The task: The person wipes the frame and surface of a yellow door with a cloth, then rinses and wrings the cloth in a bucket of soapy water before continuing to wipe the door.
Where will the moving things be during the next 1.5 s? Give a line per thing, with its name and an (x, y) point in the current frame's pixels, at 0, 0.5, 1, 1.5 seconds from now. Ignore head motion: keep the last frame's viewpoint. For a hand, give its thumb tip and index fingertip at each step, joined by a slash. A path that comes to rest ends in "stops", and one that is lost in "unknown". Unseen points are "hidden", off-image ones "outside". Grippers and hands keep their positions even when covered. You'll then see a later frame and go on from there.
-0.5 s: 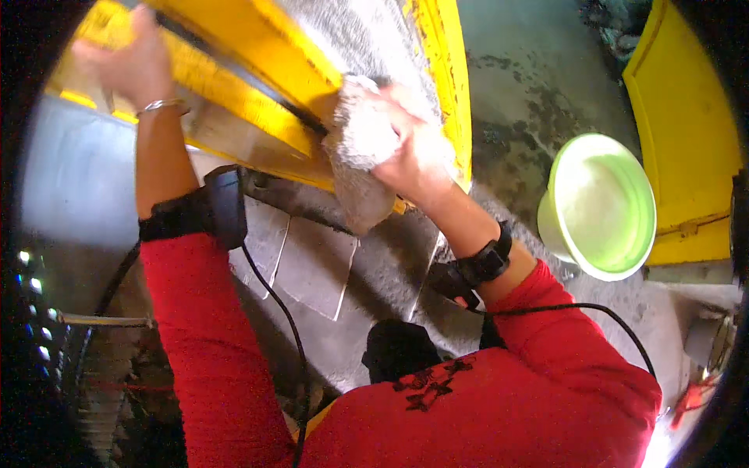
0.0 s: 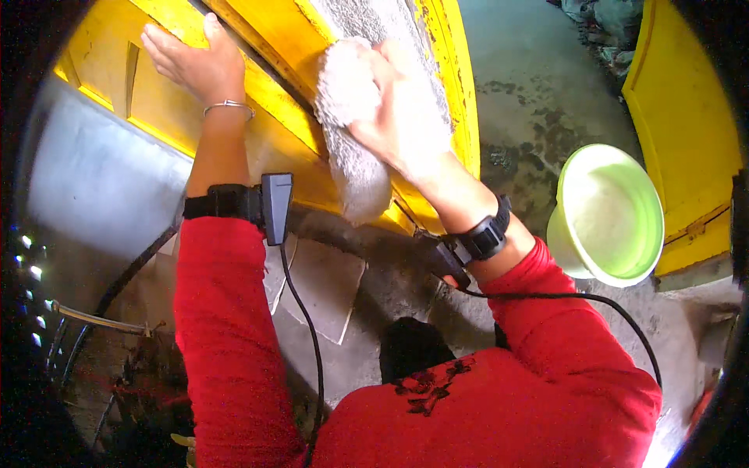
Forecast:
grey-white cloth: (352, 123) (377, 151) (394, 166) (411, 189)
right hand: (356, 107)/(357, 58) (379, 153)/(370, 102) (380, 170)/(382, 131) (396, 182)/(400, 140)

